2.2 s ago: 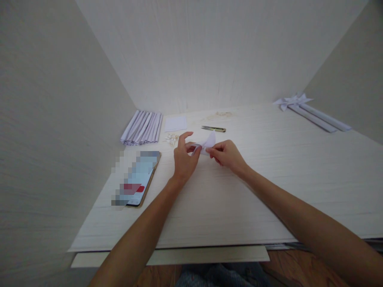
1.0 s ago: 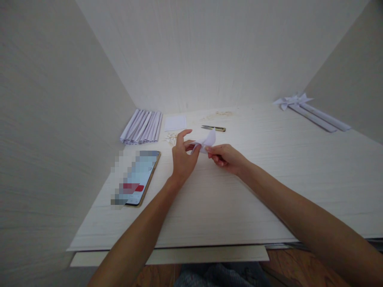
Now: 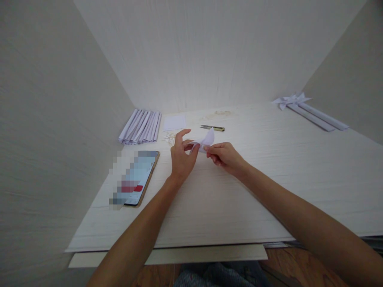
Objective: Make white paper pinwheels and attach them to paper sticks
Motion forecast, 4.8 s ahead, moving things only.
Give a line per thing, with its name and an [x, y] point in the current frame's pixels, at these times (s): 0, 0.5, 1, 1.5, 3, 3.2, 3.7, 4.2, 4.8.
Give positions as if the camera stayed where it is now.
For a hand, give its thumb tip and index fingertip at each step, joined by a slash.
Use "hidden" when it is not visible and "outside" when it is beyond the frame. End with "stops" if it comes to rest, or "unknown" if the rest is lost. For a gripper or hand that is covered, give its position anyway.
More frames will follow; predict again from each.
left hand: [199, 146]/[191, 131] [198, 145]/[191, 131] [199, 145]/[192, 131] [198, 145]/[190, 130] [198, 148]/[196, 134] [198, 149]/[196, 134] [197, 149]/[196, 134] [201, 145]/[197, 136] [203, 149]/[197, 138]

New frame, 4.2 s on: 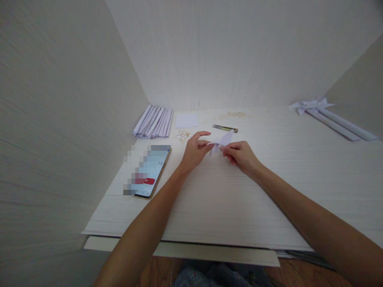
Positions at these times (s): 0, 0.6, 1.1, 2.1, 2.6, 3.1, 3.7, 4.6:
left hand: [215, 145]/[211, 135] [217, 148]/[210, 137] [216, 146]/[211, 136] [212, 143]/[217, 140] [211, 143]/[215, 139] stops

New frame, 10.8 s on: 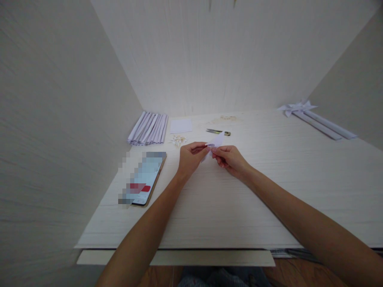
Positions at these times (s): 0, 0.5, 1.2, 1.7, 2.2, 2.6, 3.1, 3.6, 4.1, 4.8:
white paper pinwheel: [214, 145] [212, 145] [213, 147] [211, 147] [213, 149] [212, 150] [211, 151] [211, 152] [210, 150] [211, 145]
left hand: [211, 149]/[209, 144] [207, 146]/[208, 144] [208, 148]/[209, 150] [207, 148]/[206, 149] [210, 152]/[208, 153] [209, 152]/[209, 154] [210, 153]/[209, 155] [208, 154]/[208, 155] [208, 152]/[208, 153] [209, 148]/[208, 144]
right hand: [211, 149]/[215, 158] [211, 149]/[215, 158] [212, 150]/[217, 159] [214, 146]/[217, 158] [217, 148]/[224, 160] [216, 149]/[223, 161] [216, 149]/[224, 161] [215, 150]/[223, 161] [215, 149]/[221, 161] [213, 150]/[215, 159]

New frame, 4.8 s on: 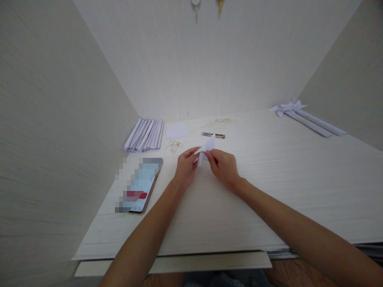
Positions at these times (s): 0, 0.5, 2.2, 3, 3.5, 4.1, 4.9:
left hand: [202, 152]/[202, 148] [203, 152]/[202, 150] [202, 150]/[203, 154] [202, 151]/[203, 153] [201, 151]/[202, 153] [203, 153]/[202, 157] [201, 151]/[201, 150]
right hand: [207, 154]/[209, 163] [207, 153]/[209, 164] [203, 155]/[202, 164] [203, 153]/[204, 160] [204, 152]/[203, 160] [203, 152]/[203, 162] [205, 150]/[208, 143]

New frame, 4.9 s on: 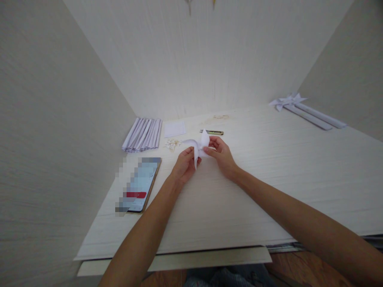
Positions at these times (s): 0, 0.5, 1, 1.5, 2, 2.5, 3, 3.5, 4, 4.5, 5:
right hand: [203, 148]/[206, 140] [203, 151]/[205, 143] stops

